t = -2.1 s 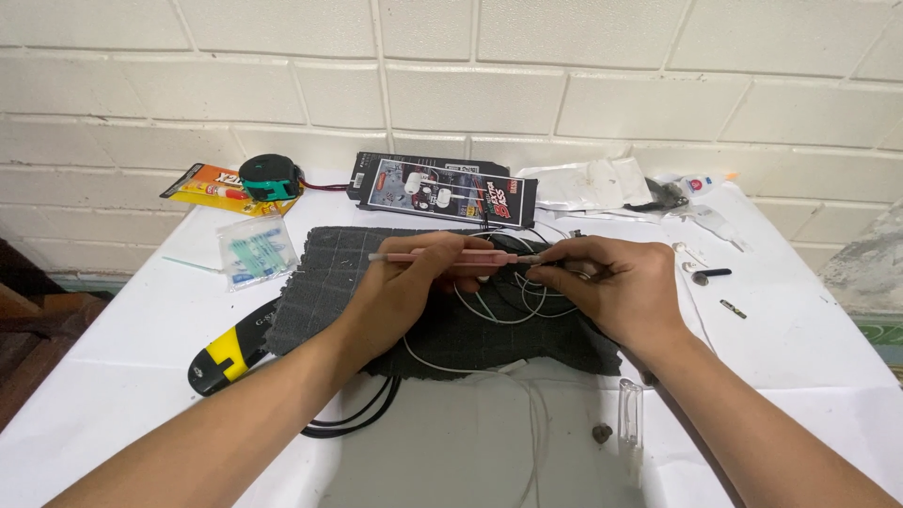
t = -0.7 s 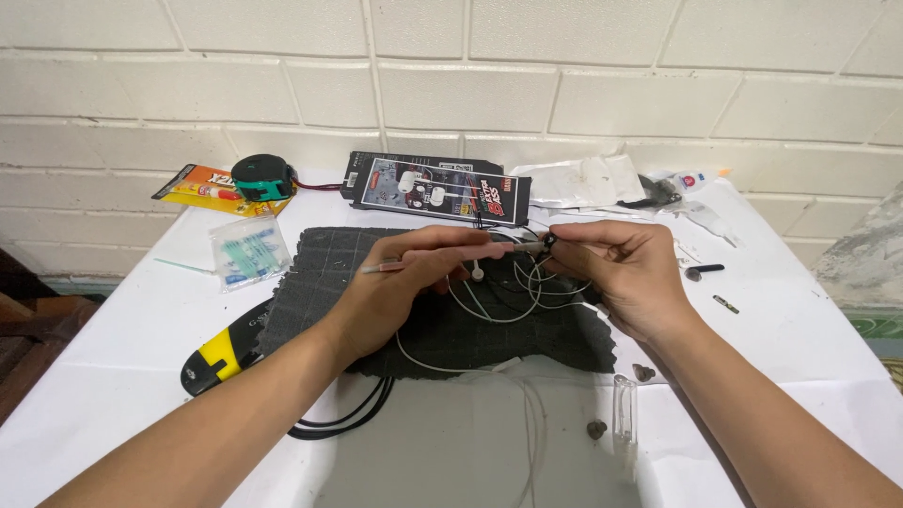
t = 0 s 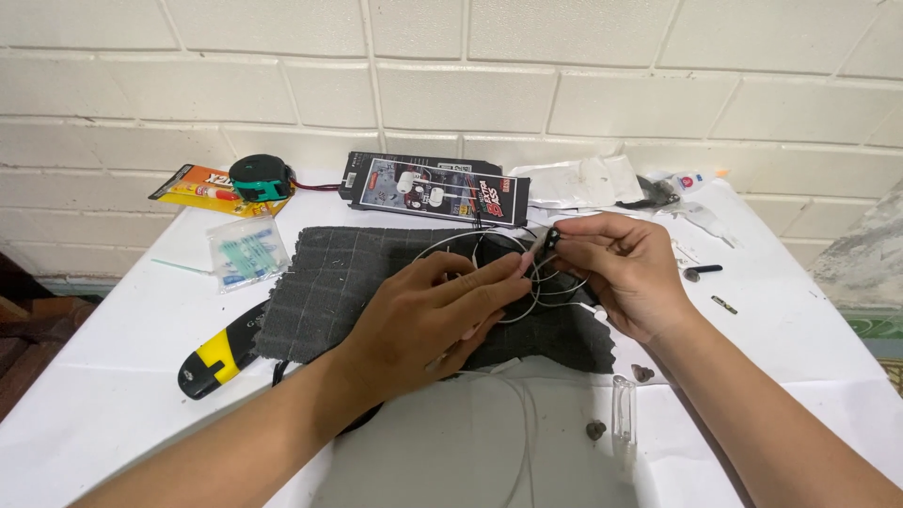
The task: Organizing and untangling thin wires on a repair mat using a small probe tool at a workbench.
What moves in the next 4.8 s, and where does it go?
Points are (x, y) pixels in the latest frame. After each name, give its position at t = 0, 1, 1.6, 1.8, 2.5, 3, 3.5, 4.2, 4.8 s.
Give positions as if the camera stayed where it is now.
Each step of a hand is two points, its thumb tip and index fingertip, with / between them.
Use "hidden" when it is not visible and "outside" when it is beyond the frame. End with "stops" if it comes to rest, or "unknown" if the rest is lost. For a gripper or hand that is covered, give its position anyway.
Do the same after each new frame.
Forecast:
pink probe tool: (494, 301) (485, 311) (483, 307) (484, 309) (487, 309) (452, 253) (456, 257) (450, 254) (453, 263)
earphones with tangled thin wires: (540, 265) (534, 269) (532, 272) (533, 272) (536, 271) (531, 275) (523, 278) stops
left hand: (502, 301)/(522, 283) (503, 316)/(527, 275) (499, 304)/(520, 273) (499, 310)/(523, 280) (500, 315)/(532, 287) (467, 236)/(499, 236) (458, 243)/(490, 243) (450, 244)/(481, 237) (450, 254)/(475, 254)
right hand: (564, 249)/(562, 227) (551, 255)/(556, 234) (548, 254)/(546, 235) (550, 254)/(549, 234) (551, 255)/(553, 235) (552, 248)/(557, 237) (541, 271)/(540, 246) (538, 275)/(538, 247) (551, 252)/(540, 235)

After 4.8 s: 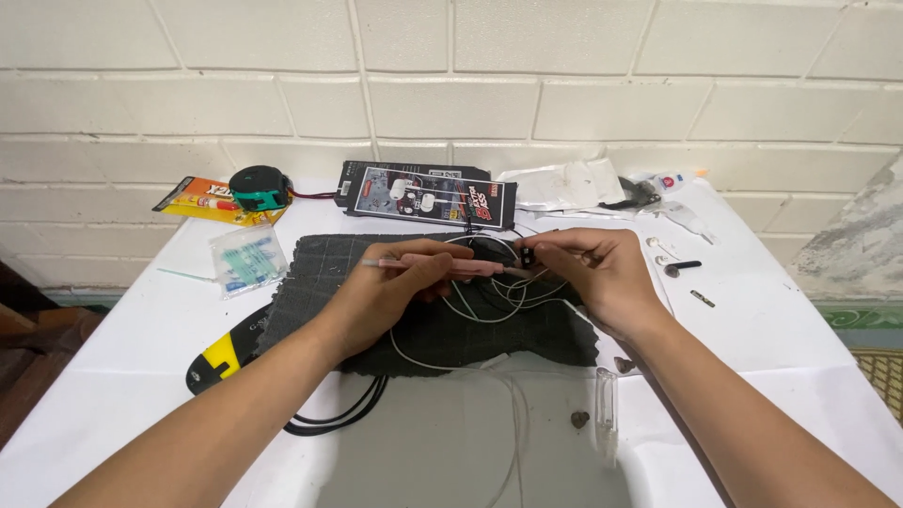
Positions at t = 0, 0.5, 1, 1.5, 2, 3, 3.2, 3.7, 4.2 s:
pink probe tool: (444, 265) (441, 258) (448, 262) (447, 260) (442, 259) (447, 264) (440, 258) (460, 243) (480, 272)
left hand: (441, 257)/(465, 256) (445, 247)/(471, 241) (451, 271)/(474, 249) (450, 268)/(469, 246) (449, 257)/(470, 242) (450, 264)/(474, 249) (448, 256)/(472, 240) (462, 241)/(484, 232) (480, 271)/(490, 261)
right hand: (537, 252)/(527, 237) (524, 273)/(523, 240) (534, 257)/(533, 232) (528, 273)/(529, 237) (528, 265)/(531, 231) (534, 261)/(536, 230) (522, 271)/(525, 236) (524, 268)/(529, 232) (512, 271)/(523, 241)

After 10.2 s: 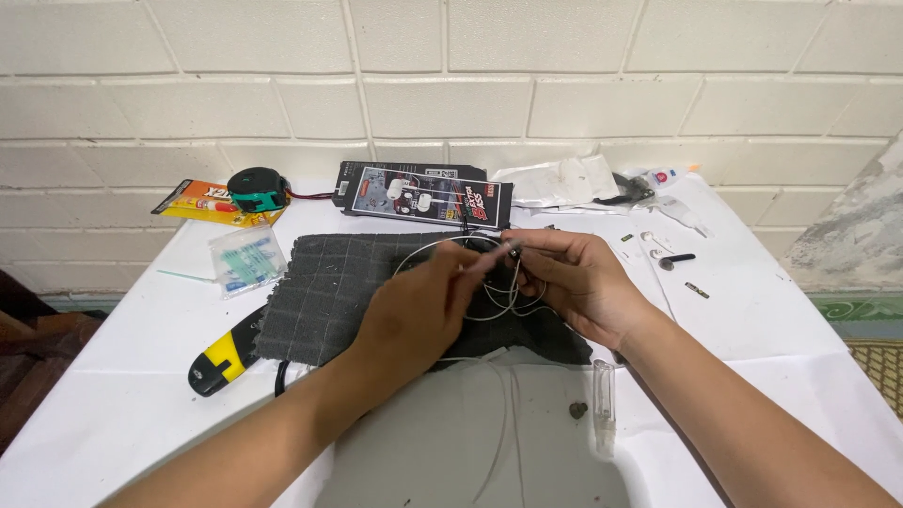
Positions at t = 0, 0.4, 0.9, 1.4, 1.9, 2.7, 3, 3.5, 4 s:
pink probe tool: (480, 264) (485, 264) (487, 268) (477, 264) (478, 265) (487, 269) (493, 281) (475, 260) (475, 261)
left hand: (476, 274)/(471, 265) (479, 277)/(474, 265) (481, 281)/(476, 268) (477, 273)/(467, 263) (477, 273)/(467, 263) (483, 281)/(476, 268) (489, 289)/(485, 280) (472, 269)/(465, 262) (455, 255)/(473, 266)

